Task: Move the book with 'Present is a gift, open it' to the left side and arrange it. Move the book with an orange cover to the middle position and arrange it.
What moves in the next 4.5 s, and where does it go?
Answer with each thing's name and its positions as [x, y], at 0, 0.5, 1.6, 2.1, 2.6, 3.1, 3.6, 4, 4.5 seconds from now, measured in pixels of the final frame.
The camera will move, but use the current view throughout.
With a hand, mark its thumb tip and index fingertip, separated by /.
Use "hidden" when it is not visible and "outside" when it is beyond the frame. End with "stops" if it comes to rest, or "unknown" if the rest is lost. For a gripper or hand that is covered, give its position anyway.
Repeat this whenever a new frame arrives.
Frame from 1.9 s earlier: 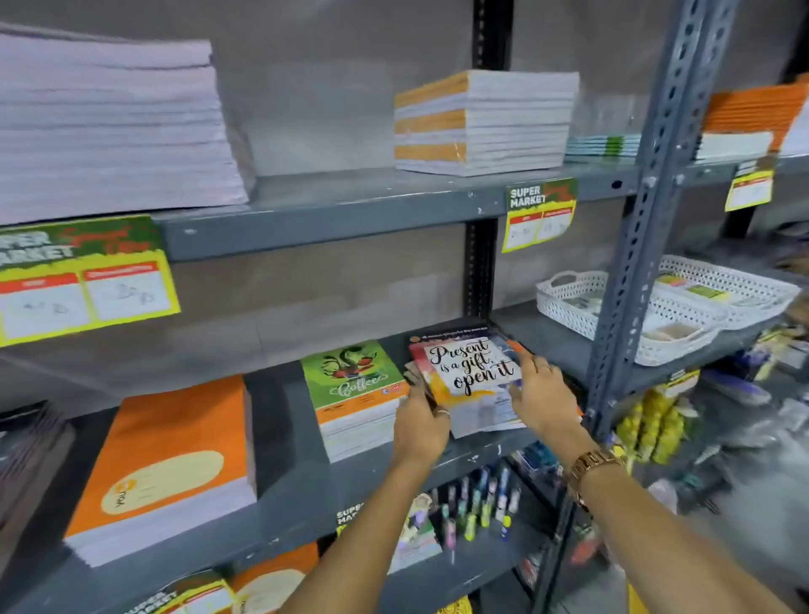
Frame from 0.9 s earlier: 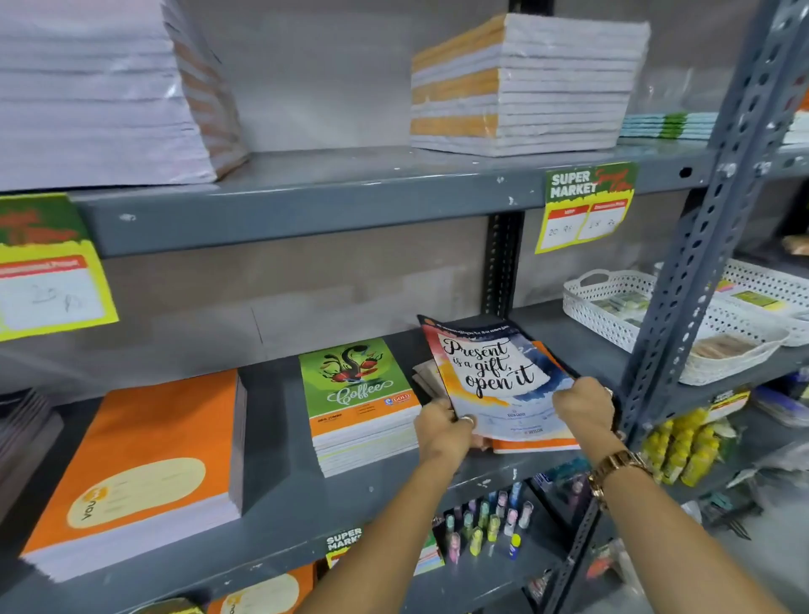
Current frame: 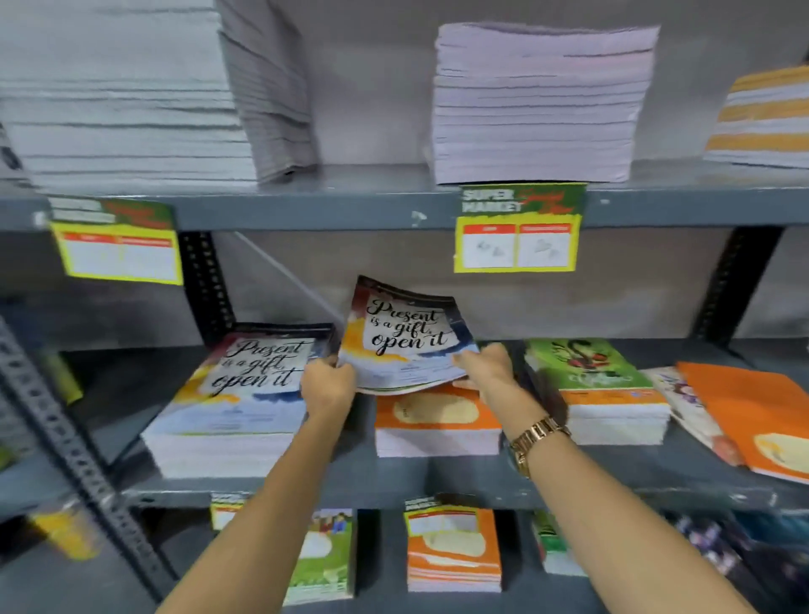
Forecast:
'Present is a gift, open it' book: [404, 338] [277, 361] [271, 366] stops
orange notebook: [758, 415] [758, 415] [758, 415] [758, 415] [756, 427] [764, 408] [635, 350] [491, 345] [432, 376]
left hand: [341, 374]/[352, 376] [178, 397]/[190, 399] [502, 362]/[504, 349] [691, 403]/[702, 396] [751, 449]/[746, 452] [737, 424]/[744, 426] [598, 378]/[607, 384] [450, 377]/[455, 390] [388, 400]/[387, 410]
right hand: [451, 362]/[463, 356] [299, 387]/[318, 378] [597, 391]/[608, 376] [803, 430]/outside outside outside [700, 381]/[716, 373] [533, 365]/[548, 365] [476, 396]/[492, 392]

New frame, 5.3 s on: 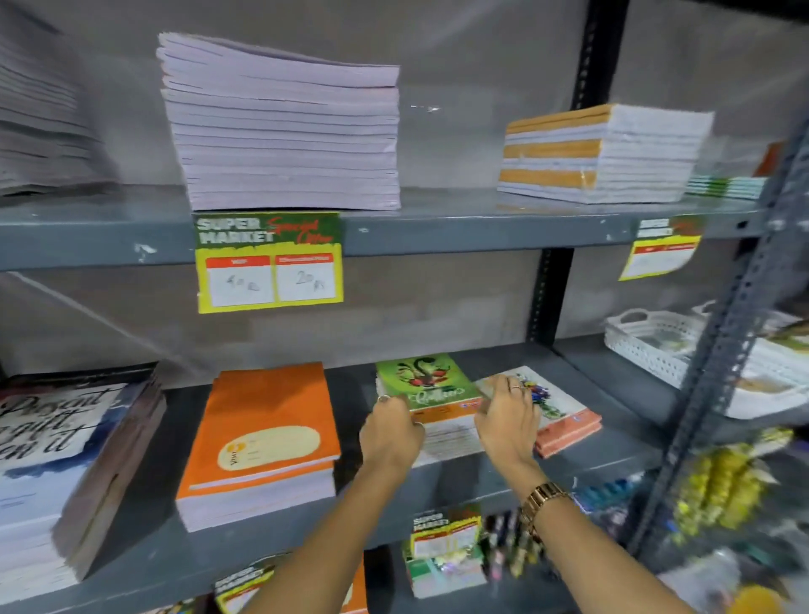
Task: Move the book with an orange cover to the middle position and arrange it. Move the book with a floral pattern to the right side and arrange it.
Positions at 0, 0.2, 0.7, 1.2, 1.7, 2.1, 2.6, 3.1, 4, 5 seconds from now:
floral notebook: [546, 401] [546, 401] [546, 401] [545, 396] [552, 350] [455, 366] [426, 383] [428, 385] [428, 385] hidden
floral notebook: [566, 439] [566, 439] [566, 439] [566, 439] [566, 439] [566, 439] [566, 439] [566, 439] [535, 406] [435, 375]
left hand: [409, 423]/[410, 414] [462, 418]/[461, 407] [528, 442]/[523, 429] [564, 473]/[522, 437] [536, 491]/[514, 455] [475, 508]/[473, 470] [455, 512]/[449, 475] [496, 495]/[483, 460] [531, 478]/[522, 443] [449, 512]/[451, 468]
right hand: [488, 404]/[491, 382] [547, 413]/[548, 391] [573, 421]/[590, 411] [559, 418]/[606, 402] [594, 359]/[607, 357] [503, 380]/[499, 388] [474, 391]/[492, 399] [544, 408]/[553, 407] [568, 416]/[591, 413] [475, 380]/[479, 387]

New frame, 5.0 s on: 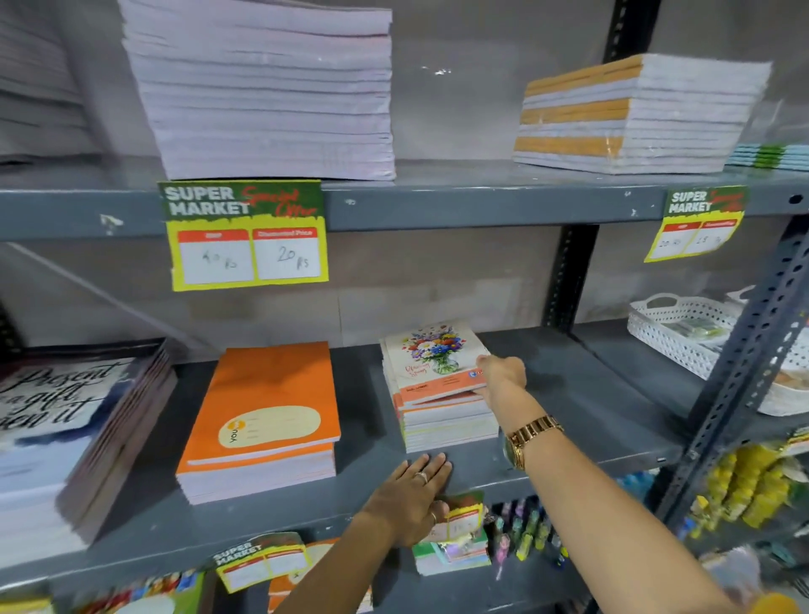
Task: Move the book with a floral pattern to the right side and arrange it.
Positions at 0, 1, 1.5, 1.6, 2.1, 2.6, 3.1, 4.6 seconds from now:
left hand: [447, 499]/[452, 454] [396, 391]/[392, 381] [397, 380]/[412, 383] [400, 380]/[414, 383] [399, 380]/[415, 384] [401, 381]/[409, 383] [398, 377]/[411, 380] [429, 402]/[424, 372]
right hand: [480, 364]/[485, 371] [499, 349]/[486, 368] [497, 358]/[464, 388] [497, 357]/[461, 387] [498, 361]/[460, 384] [492, 359]/[462, 389] [491, 359]/[464, 388] [473, 398]/[466, 386]

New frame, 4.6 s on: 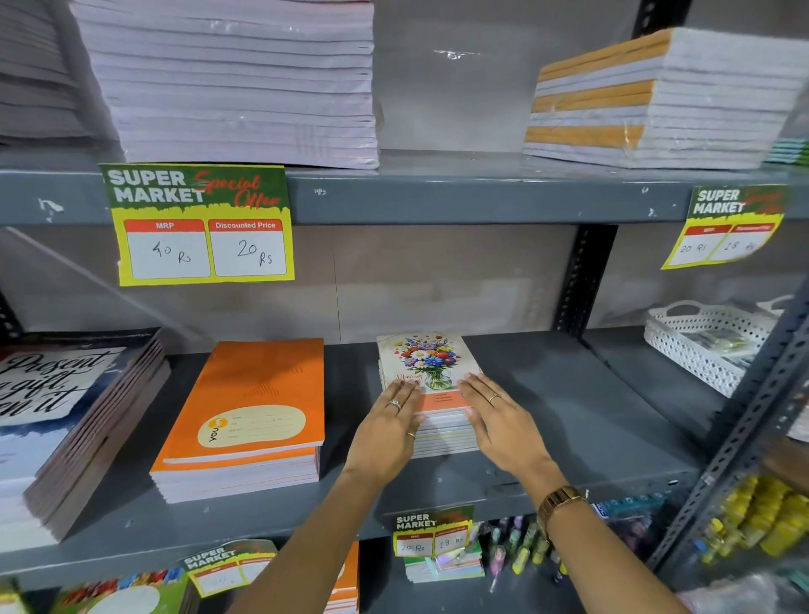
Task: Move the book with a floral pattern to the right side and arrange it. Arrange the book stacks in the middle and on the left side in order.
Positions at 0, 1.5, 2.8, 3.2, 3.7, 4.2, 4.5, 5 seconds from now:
left hand: [422, 410]/[419, 377] [195, 476]/[216, 410] [203, 463]/[208, 416] [192, 480]/[184, 411] [37, 481]/[48, 395] outside outside outside
right hand: [469, 408]/[464, 394] [240, 467]/[268, 405] [256, 473]/[264, 442] [228, 462]/[254, 414] [98, 476]/[116, 404] outside outside outside

